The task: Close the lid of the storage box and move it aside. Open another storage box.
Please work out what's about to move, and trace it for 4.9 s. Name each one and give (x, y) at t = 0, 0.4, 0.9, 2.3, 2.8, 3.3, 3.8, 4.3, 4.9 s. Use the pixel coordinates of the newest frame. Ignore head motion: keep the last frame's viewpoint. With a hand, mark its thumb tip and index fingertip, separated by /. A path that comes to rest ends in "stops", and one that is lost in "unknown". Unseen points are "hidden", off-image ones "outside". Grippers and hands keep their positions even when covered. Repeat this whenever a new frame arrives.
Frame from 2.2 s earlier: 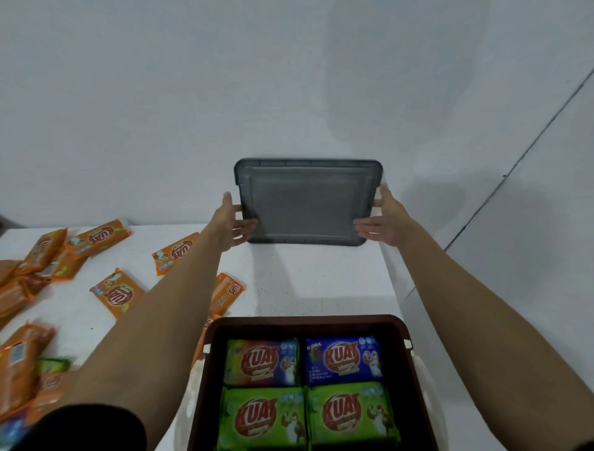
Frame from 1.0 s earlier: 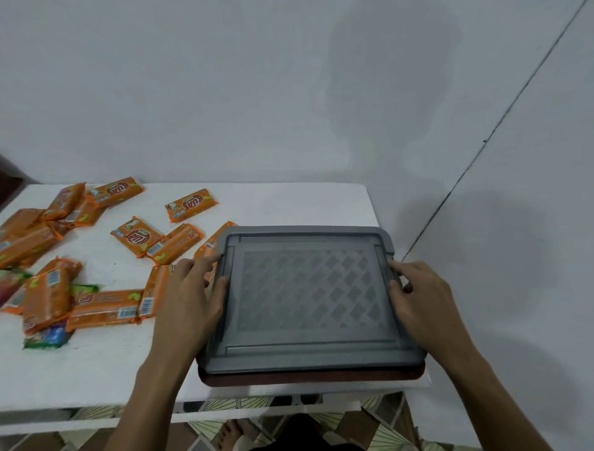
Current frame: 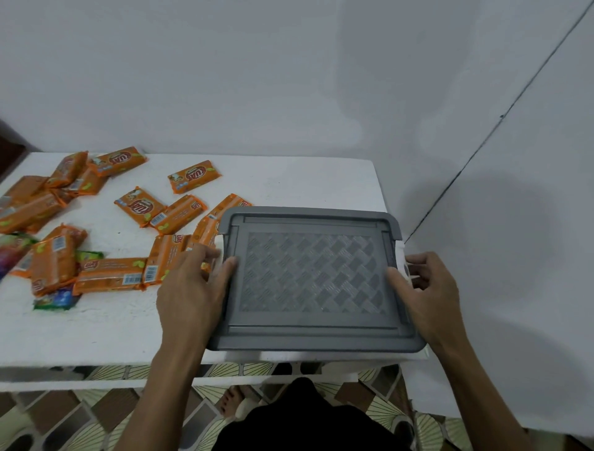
gray patterned box lid: (313, 277) (311, 276) (314, 251) (322, 131) (317, 135) stops
brown plastic storage box: (9, 156) (9, 156) (9, 156) (9, 156) (9, 156) (9, 156) outside outside outside
left hand: (234, 255)/(218, 257) (265, 310)/(227, 245) (276, 322)/(250, 227) (277, 164)/(268, 147) (70, 179)/(72, 178) outside outside outside outside
right hand: (389, 269)/(403, 266) (351, 304)/(379, 255) (342, 324)/(349, 262) (339, 172)/(347, 156) (155, 140)/(162, 135) outside outside outside outside/(0, 91)

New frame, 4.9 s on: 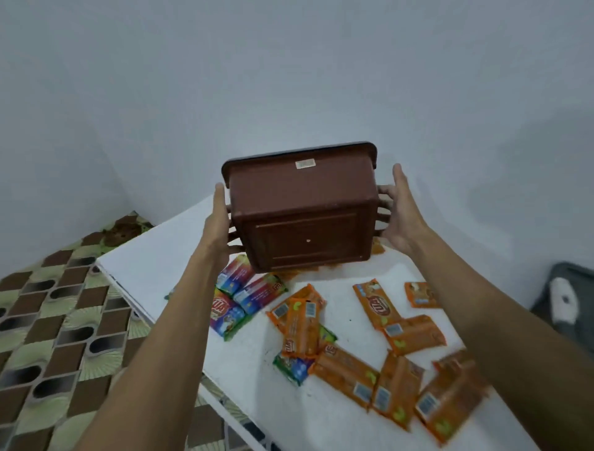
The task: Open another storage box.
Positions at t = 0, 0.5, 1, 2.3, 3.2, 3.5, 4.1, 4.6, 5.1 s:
brown plastic storage box: (303, 208) (405, 345) outside hidden outside stops
gray patterned box lid: (299, 149) (444, 298) outside outside outside outside outside outside outside
left hand: (220, 184)/(251, 207) (372, 249)/(355, 257) (495, 376)/(475, 389) (492, 449)/(483, 427) outside outside (560, 355)/(547, 338) (546, 368)/(533, 348) (534, 360)/(525, 341)
right hand: (395, 167)/(365, 193) (530, 277)/(517, 276) outside outside outside outside outside outside outside

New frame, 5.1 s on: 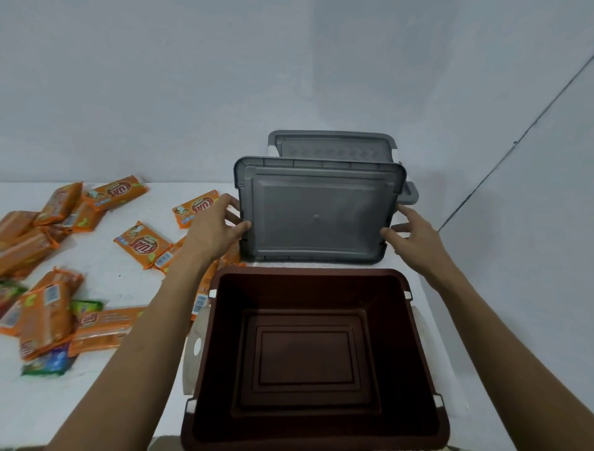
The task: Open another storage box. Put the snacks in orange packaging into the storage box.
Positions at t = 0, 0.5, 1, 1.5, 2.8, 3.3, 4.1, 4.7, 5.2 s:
orange Kuat snack pack: (204, 291) (204, 291) (204, 291) (208, 292) (315, 233) (331, 274) (269, 327) stops
orange Kuat snack pack: (177, 306) (177, 306) (177, 306) (172, 311) (205, 232) (229, 237) (236, 247) (237, 248) (272, 257)
left hand: (251, 220)/(240, 209) (197, 241)/(189, 233) (190, 280)/(165, 268) (199, 289)/(168, 265) (212, 246)/(200, 203) (224, 244)/(219, 209) (228, 266)/(221, 231) (231, 265)/(220, 229) (261, 279)/(255, 237)
right hand: (383, 226)/(396, 202) (311, 209)/(311, 209) (212, 260)/(206, 249) (219, 272)/(211, 262) (335, 201)/(304, 235) (352, 231)/(302, 239) (278, 333)/(268, 318) (289, 312)/(287, 309) (295, 260)/(290, 237)

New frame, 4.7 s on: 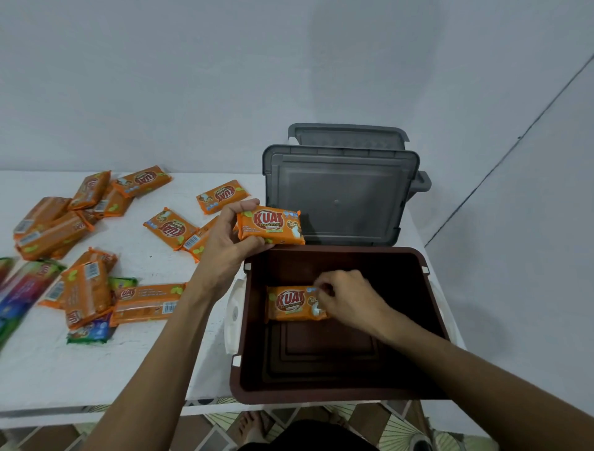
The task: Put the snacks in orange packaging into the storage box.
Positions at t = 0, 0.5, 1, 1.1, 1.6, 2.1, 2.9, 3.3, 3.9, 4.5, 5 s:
orange Kuat snack pack: (271, 225) (307, 231) (360, 293) (359, 296) (350, 301) (348, 303) stops
orange Kuat snack pack: (200, 240) (200, 240) (200, 240) (200, 240) (200, 240) (200, 240) (200, 240) (198, 240) (197, 243) (217, 224) (292, 200)
orange Kuat snack pack: (148, 303) (148, 303) (148, 303) (148, 303) (148, 303) (148, 303) (148, 303) (150, 304) (146, 289) (138, 225) (203, 202)
left hand: (265, 240)/(257, 207) (298, 248)/(291, 212) (288, 250)/(286, 231) (285, 250)/(286, 233) (281, 249)/(284, 242) (281, 250)/(284, 241) (185, 273)/(185, 258) (172, 314)/(171, 278) (174, 304)/(166, 265) (167, 242)/(130, 200) (210, 219)/(173, 184)
right hand: (316, 287)/(312, 285) (328, 233)/(321, 213) (371, 291)/(365, 272) (369, 297)/(362, 277) (361, 299)/(357, 281) (359, 308)/(358, 298) (234, 214)/(239, 217) (208, 247)/(190, 227) (211, 252)/(174, 217) (229, 209)/(227, 210) (309, 205)/(305, 182)

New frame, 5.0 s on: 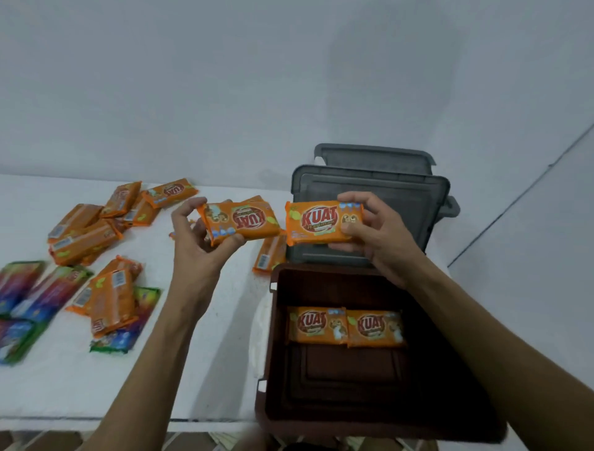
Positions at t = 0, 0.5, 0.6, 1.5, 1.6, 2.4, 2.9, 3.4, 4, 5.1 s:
orange Kuat snack pack: (324, 222) (333, 315) (325, 320) (317, 327) stops
orange Kuat snack pack: (240, 221) (291, 244) (294, 245) (315, 248) (330, 251) (401, 268) (416, 301) (386, 327) (380, 331) hidden
left hand: (243, 237)/(210, 201) (284, 258)/(260, 225) (285, 258)/(261, 224) (303, 262)/(283, 222) (316, 267)/(297, 225) (310, 259)/(316, 243) (302, 270)/(310, 263) (296, 270)/(300, 260) (301, 270)/(302, 259) (140, 293)/(110, 286)
right hand: (341, 227)/(338, 205) (347, 316)/(335, 291) (334, 322)/(325, 296) (366, 255)/(361, 238) (355, 256)/(352, 229) (392, 284)/(403, 234) (410, 292)/(413, 280) (388, 325)/(392, 314) (384, 328)/(386, 312) (192, 241)/(199, 233)

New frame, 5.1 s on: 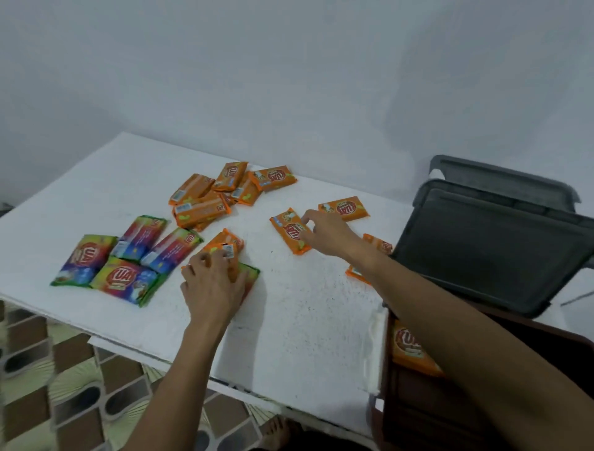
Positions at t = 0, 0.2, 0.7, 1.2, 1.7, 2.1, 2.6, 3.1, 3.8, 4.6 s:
orange Kuat snack pack: (291, 231) (290, 231) (301, 224) (375, 217) (494, 316) (453, 347) (426, 342) (444, 350) stops
orange Kuat snack pack: (223, 260) (222, 258) (229, 237) (314, 229) (415, 249) (432, 262) (434, 264) (477, 288) (559, 357) (504, 372)
left hand: (246, 270)/(221, 257) (246, 270)/(219, 254) (249, 246)/(221, 211) (309, 237)/(291, 214) (381, 253)/(379, 229) (401, 260)/(397, 236) (404, 260)/(402, 235) (443, 263)/(430, 238) (428, 272)/(433, 249) (413, 286)/(414, 276)
right hand: (299, 232)/(303, 225) (282, 234)/(293, 213) (297, 219)/(303, 206) (388, 219)/(395, 187) (518, 318)/(508, 305) (466, 348)/(455, 332) (437, 343)/(426, 324) (491, 289)/(510, 284) (529, 348)/(537, 303) (503, 362)/(516, 351)

